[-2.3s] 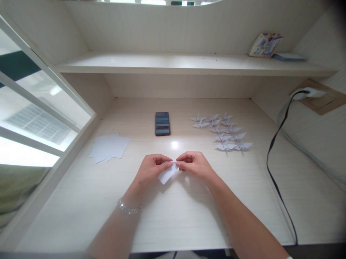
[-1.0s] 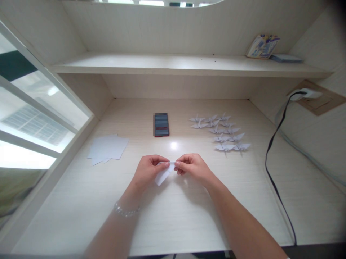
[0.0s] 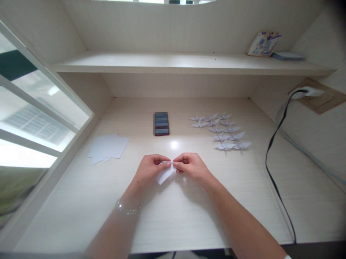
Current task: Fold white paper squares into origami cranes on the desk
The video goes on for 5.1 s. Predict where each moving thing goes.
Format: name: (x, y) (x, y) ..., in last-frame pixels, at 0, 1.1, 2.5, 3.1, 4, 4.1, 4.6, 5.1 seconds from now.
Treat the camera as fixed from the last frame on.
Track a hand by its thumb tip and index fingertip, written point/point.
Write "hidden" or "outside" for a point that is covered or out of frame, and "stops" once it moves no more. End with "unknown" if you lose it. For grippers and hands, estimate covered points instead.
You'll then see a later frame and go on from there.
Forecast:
folded white paper: (167, 173) (168, 164) (170, 171) (163, 164) (166, 172) (166, 172) (164, 171) (167, 172)
left hand: (172, 164)/(172, 163) (171, 159)/(169, 151) (172, 162)/(172, 165) (163, 157)/(162, 159) (169, 163)/(170, 166) (169, 162)/(170, 165) (169, 162)/(169, 165) (170, 163)/(171, 166)
right hand: (173, 165)/(173, 164) (175, 160)/(176, 159) (173, 163)/(174, 166) (183, 155)/(183, 161) (178, 163)/(178, 170) (178, 161)/(177, 168) (182, 156)/(182, 163) (179, 163)/(176, 166)

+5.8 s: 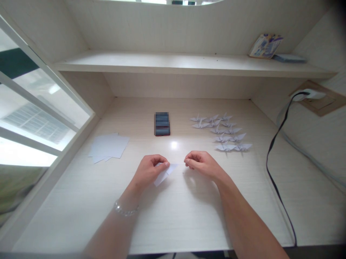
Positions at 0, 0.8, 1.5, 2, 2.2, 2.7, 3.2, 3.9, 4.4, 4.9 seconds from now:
folded white paper: (164, 173) (167, 173) (181, 171) (173, 172) (172, 174) (171, 173) (163, 166) (177, 164) (175, 159) (172, 169)
left hand: (168, 163)/(168, 166) (172, 163)/(173, 166) (165, 165)/(166, 168) (173, 164)/(174, 168) (173, 166)/(174, 171) (172, 165)/(172, 169) (166, 159)/(165, 162) (173, 165)/(173, 160) (170, 161)/(171, 158) (168, 163)/(170, 161)
right hand: (190, 162)/(186, 164) (178, 163)/(177, 166) (192, 158)/(192, 161) (181, 166)/(179, 168) (181, 169)/(179, 172) (180, 167)/(178, 170) (187, 162)/(186, 165) (177, 165)/(176, 168) (176, 162)/(176, 164) (178, 166)/(172, 161)

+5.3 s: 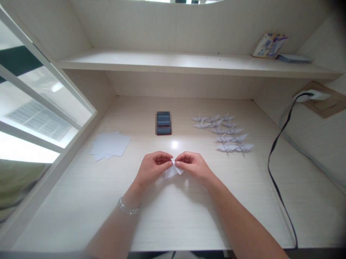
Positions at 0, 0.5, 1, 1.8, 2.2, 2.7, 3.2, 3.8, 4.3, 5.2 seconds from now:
folded white paper: (173, 169) (172, 169) (171, 169) (171, 164) (170, 165) (170, 165) (172, 162) (173, 158) (173, 158) (171, 160)
left hand: (173, 164)/(173, 159) (171, 160)/(172, 157) (171, 158)/(172, 156) (172, 160)/(170, 154) (172, 159)/(169, 154) (171, 158)/(168, 153) (172, 159)/(170, 155) (175, 162)/(173, 156) stops
right hand: (176, 164)/(175, 163) (175, 163)/(175, 163) (174, 163)/(174, 163) (175, 162)/(175, 161) (174, 162)/(173, 161) (173, 163)/(172, 160) (175, 159)/(175, 157) (176, 160)/(176, 155) (176, 161)/(177, 154) (178, 161)/(175, 160)

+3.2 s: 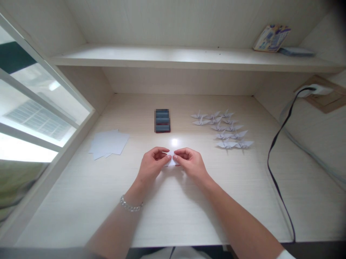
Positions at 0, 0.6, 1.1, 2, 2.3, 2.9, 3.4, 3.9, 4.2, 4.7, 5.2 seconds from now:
folded white paper: (171, 160) (172, 155) (172, 155) (170, 158) (172, 159) (174, 160) (174, 160) (168, 153) (169, 152) (170, 154) (169, 158)
left hand: (171, 156)/(169, 152) (174, 160)/(172, 153) (174, 161)/(172, 153) (173, 160)/(173, 153) (175, 162)/(174, 154) (175, 161)/(175, 153) (176, 164)/(175, 154) (170, 155)/(164, 147) (171, 156)/(166, 147) (173, 158)/(172, 152) (172, 157)/(170, 154)

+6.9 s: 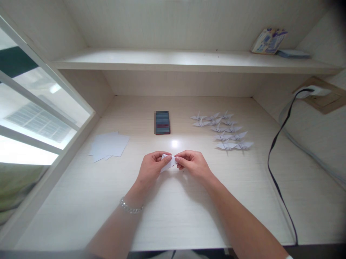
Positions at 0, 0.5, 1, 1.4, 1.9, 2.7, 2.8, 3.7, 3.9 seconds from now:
right hand: (176, 159)/(175, 160) (175, 159)/(174, 162) (175, 159)/(173, 161) (174, 160)/(172, 161) (181, 152)/(178, 154) (174, 159)/(175, 165) (173, 160)/(174, 167) (173, 161)/(175, 165) (173, 161)/(175, 165)

